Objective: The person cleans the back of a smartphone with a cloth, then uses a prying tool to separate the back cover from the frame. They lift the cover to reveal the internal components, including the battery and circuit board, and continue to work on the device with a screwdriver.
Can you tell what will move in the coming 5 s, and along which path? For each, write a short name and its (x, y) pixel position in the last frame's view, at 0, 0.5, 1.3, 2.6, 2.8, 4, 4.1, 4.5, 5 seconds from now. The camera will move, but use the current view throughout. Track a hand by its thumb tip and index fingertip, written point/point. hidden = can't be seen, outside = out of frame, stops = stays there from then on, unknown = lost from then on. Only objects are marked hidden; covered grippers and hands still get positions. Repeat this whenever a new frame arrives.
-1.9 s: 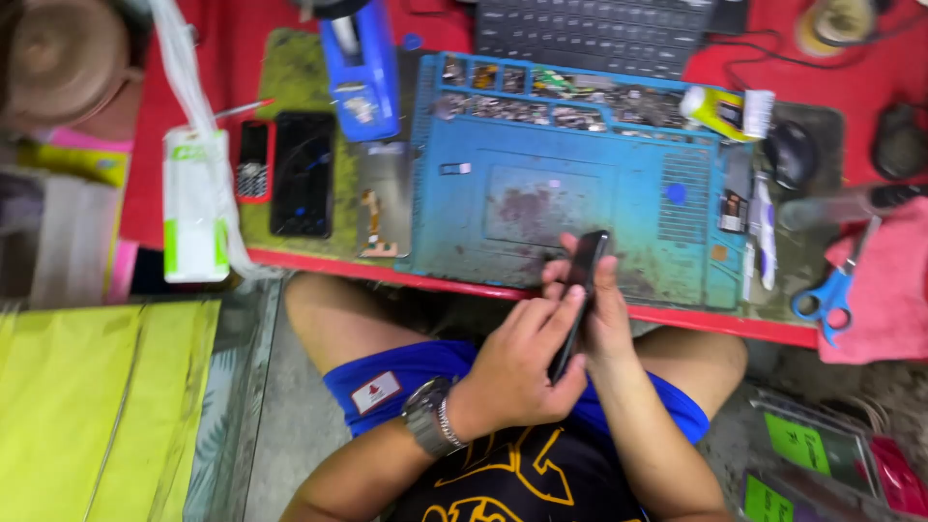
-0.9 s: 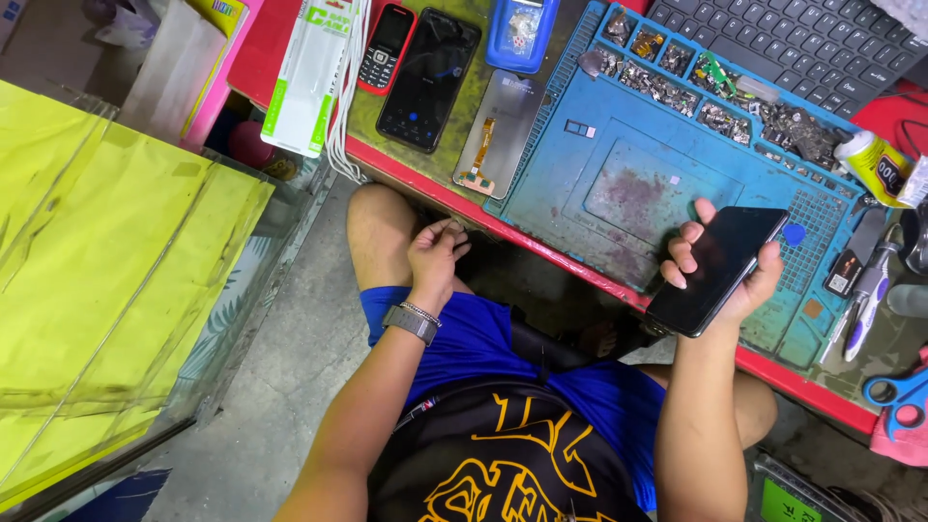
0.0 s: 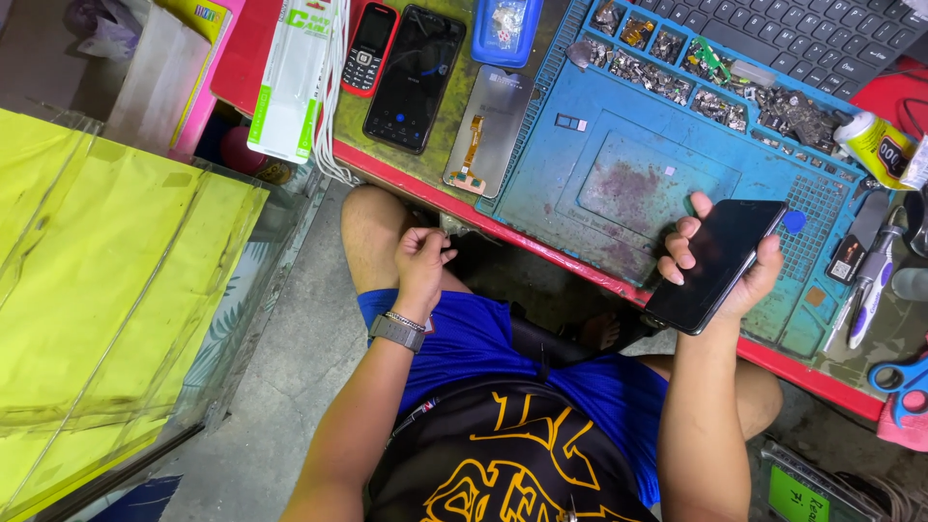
black smartphone with glossy back: (716, 267) (717, 266) (718, 268) (695, 267) stops
left hand: (441, 232)/(439, 234) (434, 236)/(441, 229) (447, 234)/(444, 230) (438, 231)/(444, 224) (438, 232)/(444, 226) (492, 259)/(490, 248) (510, 263)/(510, 254) (568, 279)/(566, 270) (579, 273)/(578, 268)
right hand: (772, 244)/(696, 200) (769, 244)/(698, 199) (772, 246)/(698, 200) (741, 242)/(707, 195) stops

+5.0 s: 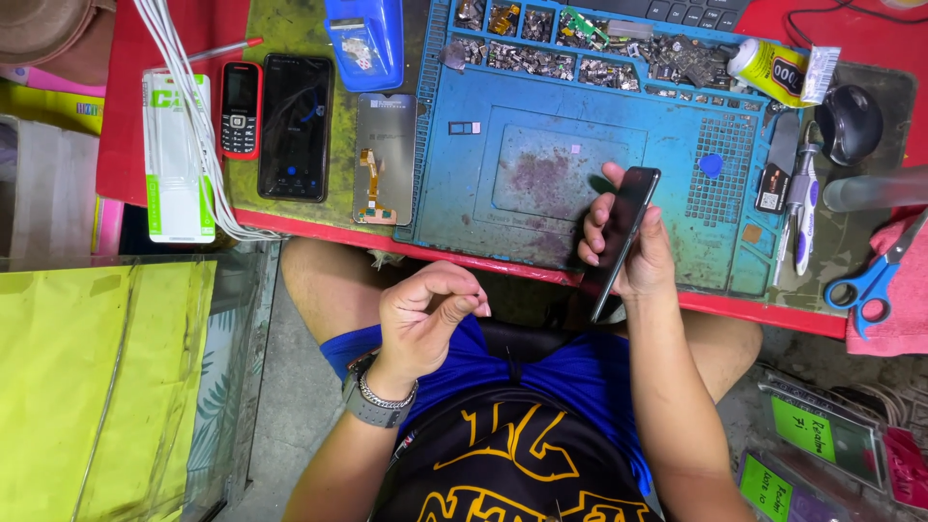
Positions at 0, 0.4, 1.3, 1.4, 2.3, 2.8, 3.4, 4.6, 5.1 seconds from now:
black smartphone with glossy back: (621, 242) (620, 246) (629, 245) (630, 244) (620, 239) (603, 227) (597, 238) stops
left hand: (481, 295)/(481, 290) (490, 254)/(495, 257) (506, 189)/(513, 185) (507, 175)/(513, 173) (515, 172)/(513, 170) (588, 225)/(589, 222) (591, 231)/(584, 226) (579, 241)/(576, 231) (579, 242)/(579, 233)
right hand: (655, 207)/(607, 169) (654, 212)/(610, 170) (661, 208)/(608, 172) (662, 208)/(609, 172) (649, 207)/(613, 171) (610, 216)/(615, 200) (609, 219)/(619, 196) (602, 228)/(609, 203) (601, 228)/(607, 203)

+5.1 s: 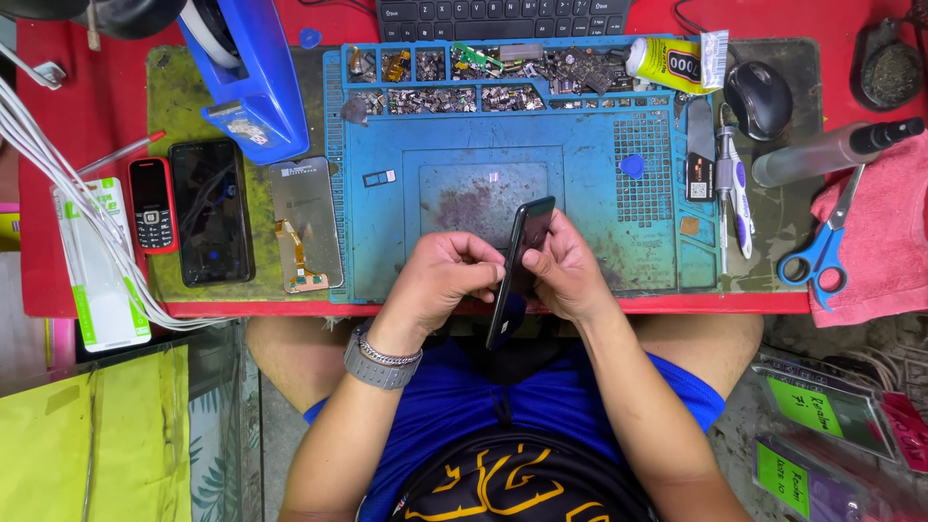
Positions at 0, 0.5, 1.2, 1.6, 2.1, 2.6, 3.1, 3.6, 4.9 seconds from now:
black smartphone with glossy back: (519, 270) (520, 271) (507, 216) (490, 201) (515, 204) (549, 212) (553, 213) (509, 191) (450, 196)
left hand: (502, 274)/(502, 263) (503, 277)/(502, 265) (443, 193)/(467, 186) (434, 186)/(453, 175) (474, 201)/(468, 185) (435, 162)/(445, 148) (446, 172)/(449, 164) (486, 216)/(484, 178) (424, 203)/(459, 178)
right hand: (524, 254)/(528, 226) (523, 257)/(528, 229) (508, 184)/(516, 154) (481, 177)/(485, 128) (515, 173)/(522, 138) (555, 175)/(558, 146) (561, 176)/(562, 145) (534, 205)/(520, 177) (511, 195)/(505, 186)

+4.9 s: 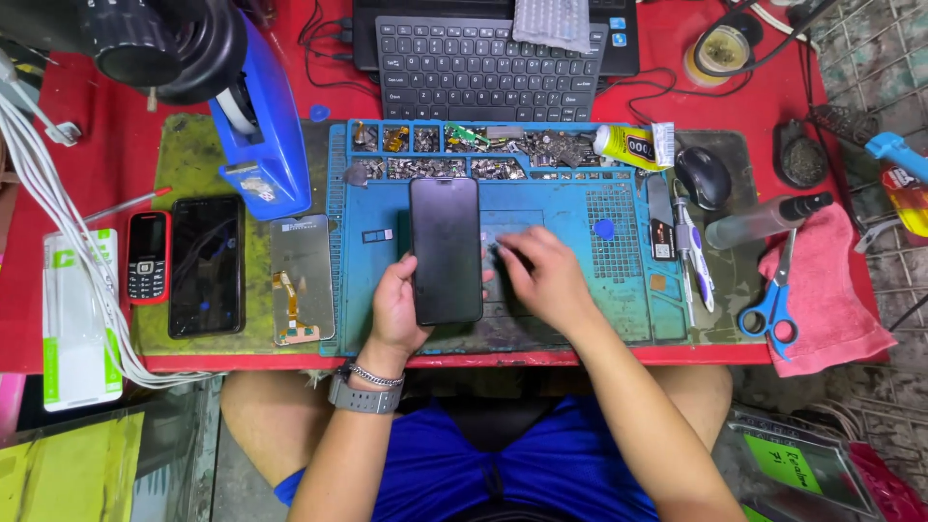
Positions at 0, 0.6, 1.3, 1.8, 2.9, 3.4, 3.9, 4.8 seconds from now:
black smartphone with glossy back: (447, 251) (449, 258) (435, 266) (424, 270) (424, 282) (427, 283) (436, 283) (490, 289)
left hand: (423, 256)/(455, 235) (419, 269)/(446, 243) (411, 265)/(426, 246) (410, 259)/(431, 259) (394, 261)/(452, 234) (394, 269)/(453, 236) (390, 250)/(457, 236) (487, 290)/(493, 265)
right hand: (499, 253)/(494, 244) (487, 253)/(487, 248) (488, 236)/(492, 232) (488, 235)/(489, 234) (627, 373)/(616, 338) unknown

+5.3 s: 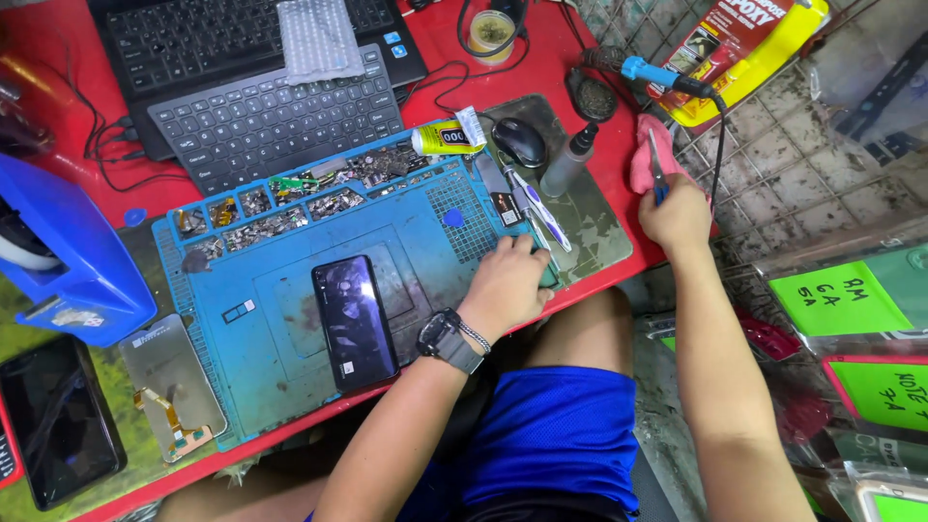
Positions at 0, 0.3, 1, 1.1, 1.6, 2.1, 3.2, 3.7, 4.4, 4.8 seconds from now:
black smartphone with glossy back: (354, 323) (354, 323) (354, 323) (354, 323) (354, 323) (357, 321) (342, 270) (333, 271) (325, 268) (324, 267)
blue-handled scissors: (657, 177) (644, 188) (649, 205) stops
pink cloth: (660, 154) (675, 166) (675, 187) stops
thin whitish plastic pry card: hidden hidden (549, 262) (553, 270) (582, 326) (457, 269) (397, 232) (374, 236) (383, 233) (387, 254)
left hand: (548, 299)/(543, 263) (550, 299)/(539, 289) (534, 267)/(519, 278) (538, 268)/(522, 281) (529, 296)/(524, 292) (376, 292)/(299, 267) (312, 227)/(308, 208) (306, 228)/(304, 212) stops
right hand: (649, 193)/(665, 183) (631, 209)/(657, 183) (569, 251)/(568, 242) (550, 278)/(549, 265) (584, 329)/(583, 320) (462, 273)/(466, 260) (396, 235)/(382, 218) (364, 243)/(367, 248) (381, 237)/(383, 242) (391, 262)/(400, 273)

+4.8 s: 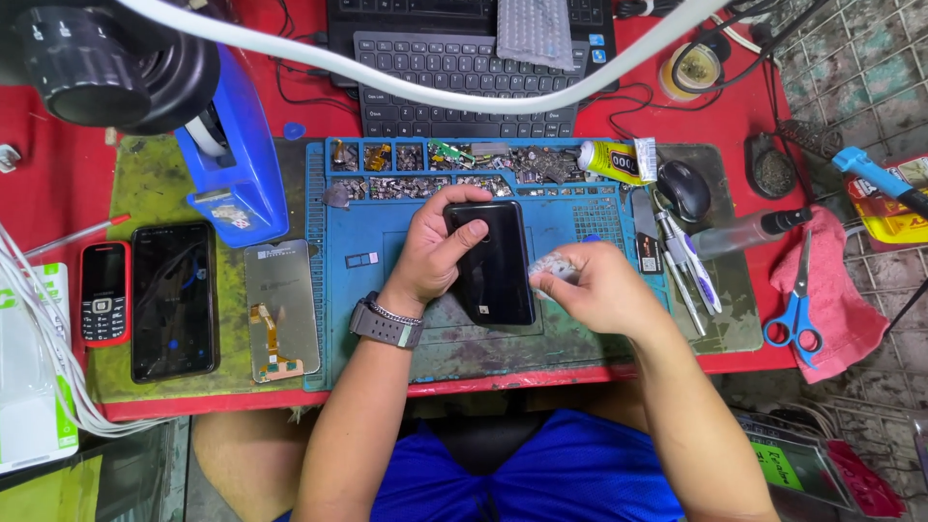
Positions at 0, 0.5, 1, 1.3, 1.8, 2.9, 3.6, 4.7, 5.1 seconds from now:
black smartphone with glossy back: (490, 262) (494, 261) (493, 259) (493, 260) (493, 257) (458, 216) (453, 210) (456, 213) (458, 219)
thin whitish plastic pry card: (552, 271) (555, 298) (557, 298) (556, 312) (566, 305) (548, 215) stops
clear spray bottle with black top: (747, 235) (747, 235) (747, 235) (747, 235) (747, 235) (562, 263) (551, 241) (766, 228) (774, 239)
left hand: (486, 220)/(485, 193) (486, 219)/(483, 192) (477, 214)/(475, 187) (482, 215)/(480, 189) (480, 213)/(474, 185) (412, 184)/(397, 161) (407, 183)/(389, 161) (411, 181)/(394, 163) (418, 184)/(407, 163)
right hand: (540, 275)/(546, 290) (544, 303)/(544, 314) (541, 302)/(547, 318) (541, 314)/(547, 330) (553, 308)/(560, 287) (546, 294)/(564, 220) (541, 269)/(556, 200) (753, 216)/(813, 199) (678, 258)/(721, 249)

